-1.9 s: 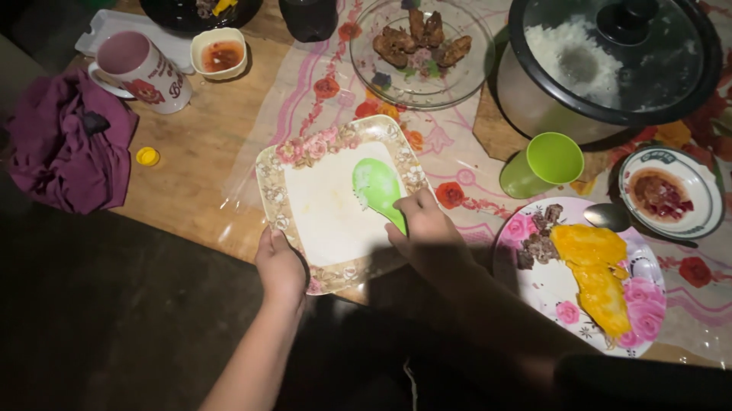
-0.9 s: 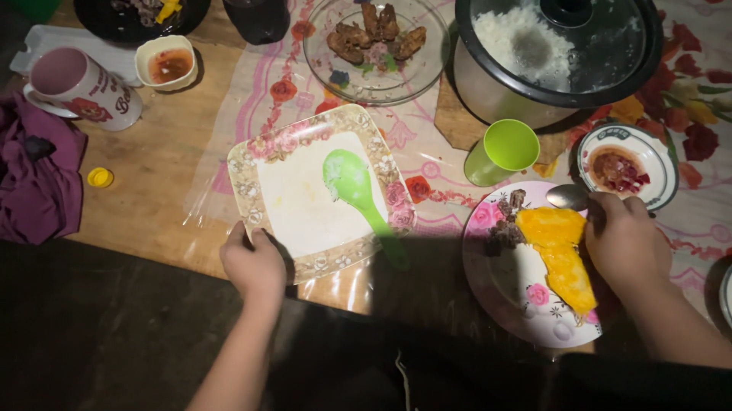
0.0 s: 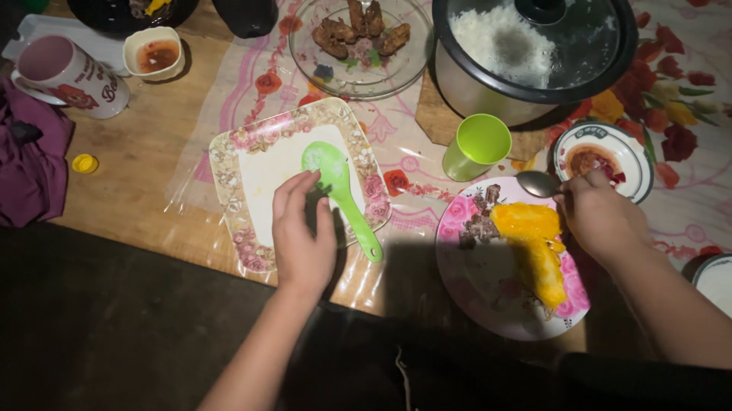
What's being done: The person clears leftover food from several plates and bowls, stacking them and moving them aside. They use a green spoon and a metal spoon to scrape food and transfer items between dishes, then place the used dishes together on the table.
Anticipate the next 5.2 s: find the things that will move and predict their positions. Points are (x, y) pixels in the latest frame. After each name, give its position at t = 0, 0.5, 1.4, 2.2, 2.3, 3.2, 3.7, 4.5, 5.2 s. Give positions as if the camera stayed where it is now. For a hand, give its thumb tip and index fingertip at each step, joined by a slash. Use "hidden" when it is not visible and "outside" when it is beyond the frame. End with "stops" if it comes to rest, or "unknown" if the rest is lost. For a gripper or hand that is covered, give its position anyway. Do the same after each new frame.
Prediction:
square floral-rimmed plate: (297, 183) (297, 183) (297, 183) (297, 183) (297, 183) (294, 179) (277, 169) stops
metal spoon: (558, 187) (588, 185) hidden (288, 199) (292, 203) (293, 205) (269, 193) stops
round pink rose plate: (517, 258) (517, 258) (517, 258) (517, 258) (517, 258) (514, 244) stops
green plastic cup: (477, 146) (477, 146) (477, 146) (477, 146) (477, 146) (477, 146) (477, 146) (476, 138) (614, 200)
left hand: (319, 201)/(318, 176) (355, 204)/(354, 174) (441, 206)/(440, 183) (290, 217)/(281, 213) (294, 221)/(290, 216) (336, 250)/(342, 240) (295, 247)/(300, 239) (342, 228)/(353, 214) (439, 247)/(421, 229)
right hand: (556, 198)/(568, 191) (587, 196)/(599, 199) (440, 193)/(433, 183) (544, 228)/(539, 223) (530, 251)/(512, 258) (463, 309)/(450, 285) (452, 175)/(506, 127) (453, 157)/(503, 118) (592, 214)/(676, 192)

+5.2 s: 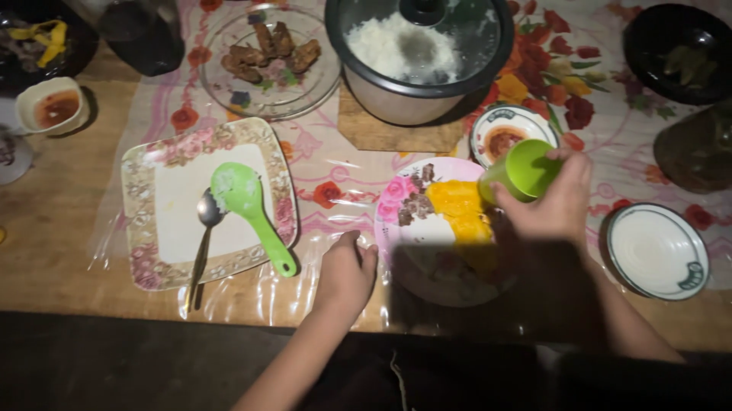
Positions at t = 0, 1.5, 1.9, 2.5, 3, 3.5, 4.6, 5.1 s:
round pink rose plate: (451, 232) (405, 222) (399, 219) (400, 213) stops
green plastic cup: (522, 172) (567, 200) (562, 201) (558, 196) stops
left hand: (374, 250)/(357, 236) (341, 258)/(344, 248) (331, 263)/(329, 256) (240, 264)/(244, 244) (110, 177)/(101, 169) (62, 72)/(65, 69) (157, 50)/(155, 43) (167, 52)/(167, 42)
right hand: (498, 189)/(555, 156) (545, 205)/(613, 178) (510, 208)/(542, 183) (366, 195)/(379, 202) (269, 132)/(282, 105) (242, 85)/(267, 64) (282, 79)/(303, 58) (278, 80)/(310, 65)

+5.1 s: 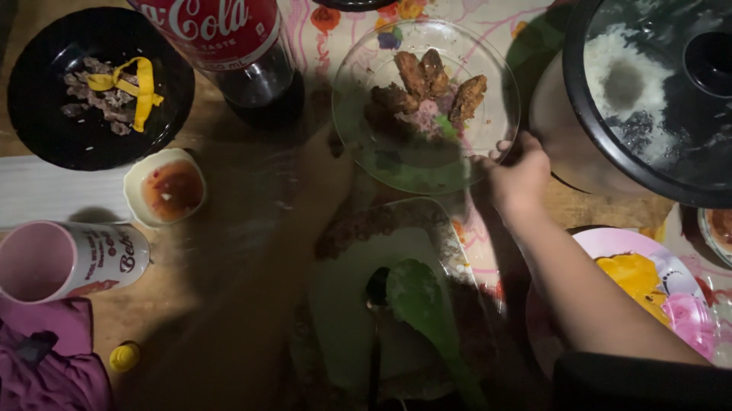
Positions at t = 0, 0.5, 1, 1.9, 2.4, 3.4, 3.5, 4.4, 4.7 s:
clear glass plate: (426, 108) (427, 111) (436, 91) (452, 182) (527, 262) outside outside outside outside
left hand: (356, 142)/(348, 123) (360, 146)/(353, 127) (364, 139)/(348, 109) (370, 281)/(337, 230) outside/(437, 358) outside outside outside outside
right hand: (483, 158)/(525, 136) (484, 165)/(509, 147) (499, 150)/(526, 132) (571, 323)/(611, 284) outside outside outside outside outside

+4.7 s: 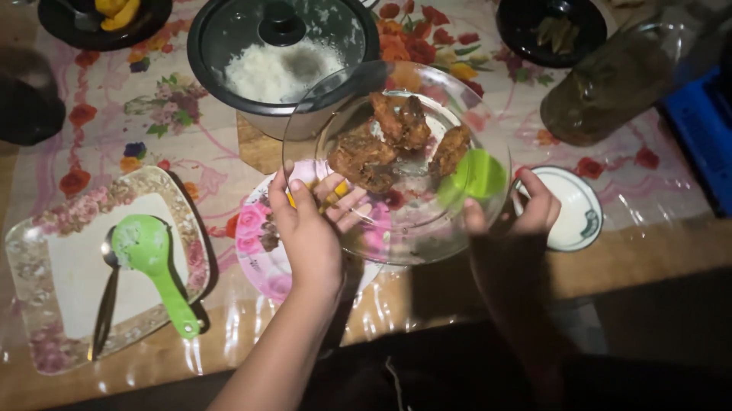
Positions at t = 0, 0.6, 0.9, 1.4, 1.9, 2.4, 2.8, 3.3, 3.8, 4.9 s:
clear glass plate: (396, 162) (435, 173) (436, 177) (438, 177) (437, 173) (432, 170) (429, 170) (452, 178) (458, 185) (448, 184)
fried chicken piece: (450, 152) (450, 152) (463, 165) (482, 158) (608, 170) (554, 207) stops
fried chicken piece: (414, 123) (414, 123) (414, 123) (414, 123) (414, 123) (414, 123) (414, 123) (414, 123) (459, 147) (590, 167)
left hand: (293, 186)/(288, 167) (339, 197)/(332, 179) (342, 197)/(334, 178) (343, 195)/(340, 176) (342, 185)/(337, 171) (334, 184)/(330, 169) (331, 182)/(327, 166) (355, 179)/(351, 168) (363, 183)/(359, 171) (350, 181)/(348, 170)
right hand: (463, 205)/(517, 177) (485, 201)/(519, 139) (476, 196)/(498, 145) (477, 188)/(517, 137) (593, 185)/(643, 152) (539, 221)/(569, 197) (572, 181)/(604, 163) (492, 168)/(499, 112) (479, 184)/(476, 139) (585, 169)/(612, 162)

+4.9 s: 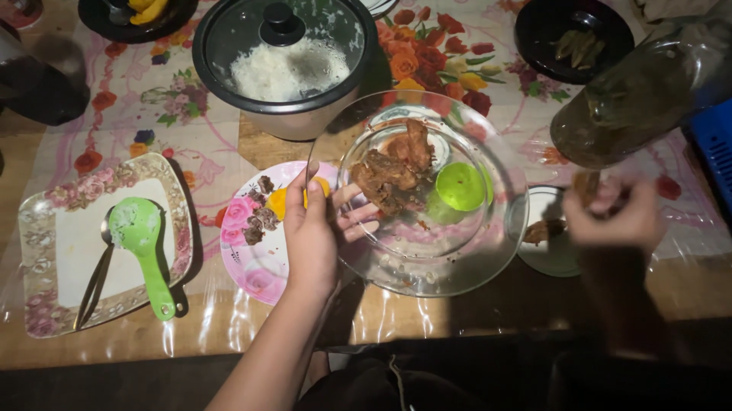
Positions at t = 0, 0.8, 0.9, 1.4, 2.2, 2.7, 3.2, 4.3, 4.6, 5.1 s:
clear glass plate: (417, 193) (422, 189) (422, 190) (439, 196) (442, 203) (433, 204) (410, 198) (420, 193) (420, 195) (423, 202)
fried chicken piece: (588, 188) (566, 227) hidden hidden hidden hidden hidden hidden hidden hidden
fried chicken piece: (416, 145) (416, 145) (416, 145) (416, 145) (447, 143) (472, 146) (549, 213) hidden hidden hidden
left hand: (313, 181)/(319, 170) (318, 177)/(323, 169) (317, 177)/(322, 169) (339, 175)/(342, 164) (340, 181)/(343, 172) (331, 184)/(333, 173) (306, 183)/(312, 170) (316, 177)/(322, 159) (312, 180)/(316, 163) (313, 186)/(318, 167)
right hand: (572, 190)/(602, 185) (560, 233)/(580, 230) (572, 218)/(598, 209) (482, 168)/(474, 119) (454, 198)/(438, 168) (469, 172)/(454, 151) (551, 187)/(559, 190) (457, 169)/(457, 132) (421, 184)/(422, 147) (413, 196)/(415, 165)

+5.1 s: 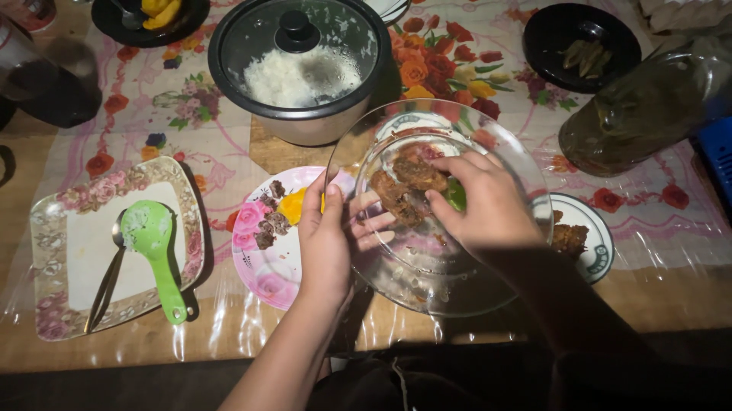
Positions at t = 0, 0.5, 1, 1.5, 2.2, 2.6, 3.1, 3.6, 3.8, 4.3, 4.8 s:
clear glass plate: (439, 207) (429, 207) (421, 215) (418, 215) (423, 216) (424, 219) (425, 220) (426, 221) (424, 219) (414, 218) (412, 215)
fried chicken piece: (421, 176) (479, 154) (561, 186) (574, 236) (572, 243) (569, 249) (569, 249) (569, 249) (569, 249) hidden hidden
fried chicken piece: (396, 199) (396, 199) (396, 199) (396, 199) (396, 199) (396, 199) (396, 199) (393, 219) (407, 213) (553, 180) (577, 243)
left hand: (331, 188)/(335, 170) (323, 191)/(327, 172) (317, 198)/(321, 182) (312, 198)/(318, 180) (320, 196)/(324, 179) (324, 196)/(329, 180) (321, 196)/(323, 177) (324, 198)/(326, 179) (324, 198)/(328, 180) (312, 197)/(317, 181) (310, 196)/(314, 178)
right hand: (429, 200)/(431, 169) (489, 177)/(490, 150) (572, 201)/(581, 180) (581, 246)/(589, 236) (587, 207)/(602, 184) (434, 186)/(448, 159) (382, 218)/(394, 191) (383, 221)/(395, 204) (393, 220)/(401, 203) (542, 185)/(559, 177) (591, 228)/(609, 234)

